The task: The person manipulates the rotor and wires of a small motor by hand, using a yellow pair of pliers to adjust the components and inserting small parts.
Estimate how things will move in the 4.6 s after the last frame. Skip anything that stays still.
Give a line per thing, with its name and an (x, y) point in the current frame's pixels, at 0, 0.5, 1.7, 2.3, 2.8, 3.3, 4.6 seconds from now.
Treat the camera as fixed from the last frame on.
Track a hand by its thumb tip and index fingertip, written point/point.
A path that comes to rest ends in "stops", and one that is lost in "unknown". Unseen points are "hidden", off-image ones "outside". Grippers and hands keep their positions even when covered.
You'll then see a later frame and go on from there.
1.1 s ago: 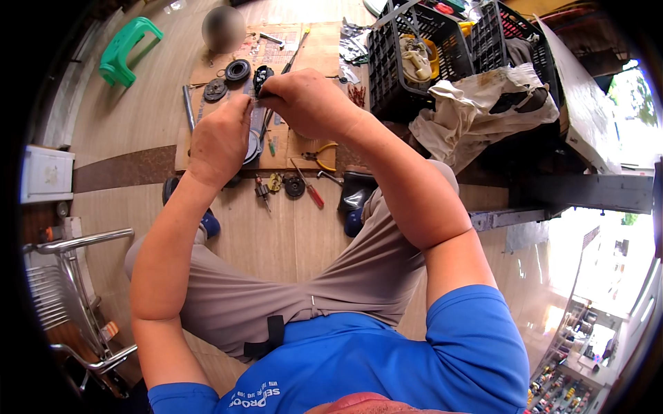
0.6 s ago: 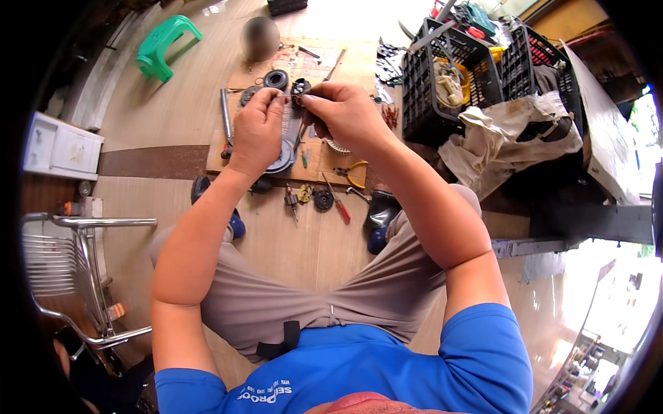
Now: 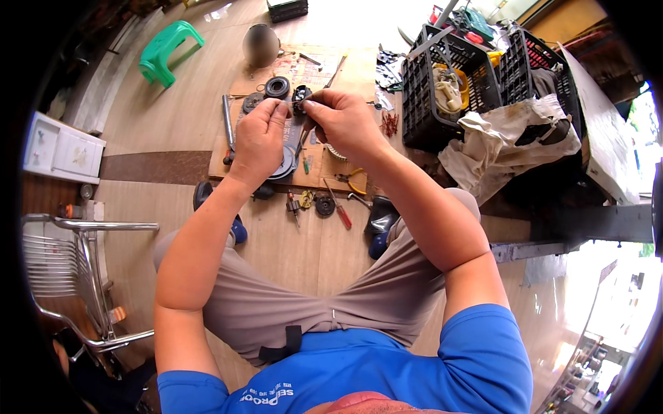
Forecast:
thin copper wire bundle: (295, 105) (284, 113) (282, 141) (282, 147) (294, 134) (303, 146) (309, 119)
left hand: (285, 104)/(288, 112) (277, 96)/(285, 107) (225, 69)/(247, 76) (268, 89)/(272, 108) (293, 116)/(300, 133) (304, 152)/(307, 165) (294, 128)/(294, 119)
right hand: (305, 103)/(298, 108) (284, 115)/(283, 124) (279, 130)/(281, 129) (288, 152)/(292, 145) (298, 144)/(309, 123) (302, 147)/(311, 137) (344, 109)/(349, 105)

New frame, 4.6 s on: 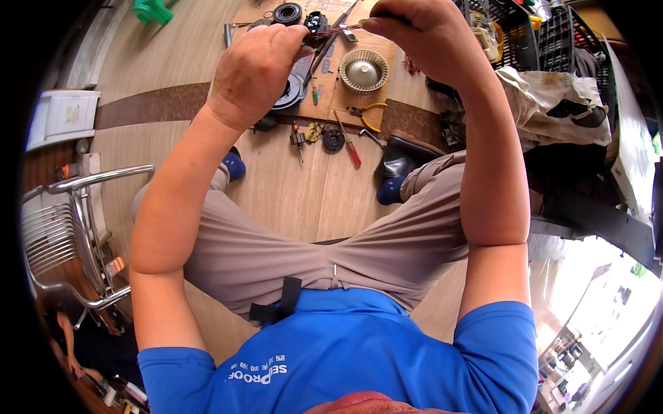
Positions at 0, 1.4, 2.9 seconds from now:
thin copper wire bundle: (323, 34) (335, 46) (322, 37)
left hand: (303, 45)/(303, 34) (321, 54)/(331, 60) (316, 44)/(313, 39)
right hand: (372, 24)/(379, 21) (357, 42)/(368, 34) (333, 41)/(340, 40)

